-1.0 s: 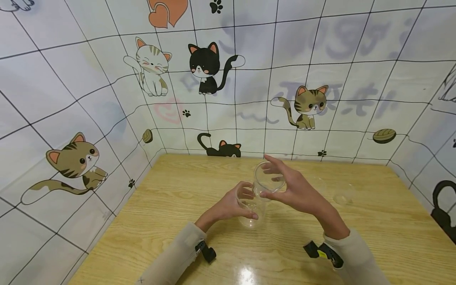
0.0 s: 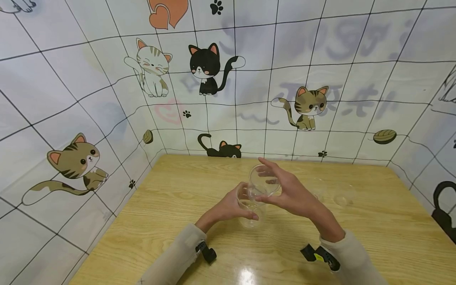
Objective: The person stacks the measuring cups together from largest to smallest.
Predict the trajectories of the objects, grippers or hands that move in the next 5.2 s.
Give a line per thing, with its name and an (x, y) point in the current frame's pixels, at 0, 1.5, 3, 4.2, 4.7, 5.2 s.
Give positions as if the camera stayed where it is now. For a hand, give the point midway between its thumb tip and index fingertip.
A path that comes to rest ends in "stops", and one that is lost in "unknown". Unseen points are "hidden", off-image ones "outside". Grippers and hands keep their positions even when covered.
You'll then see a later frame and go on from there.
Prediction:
clear plastic measuring cup: (262, 184) (258, 187) (255, 189) stops
right hand: (260, 179) (256, 182) (253, 185) stops

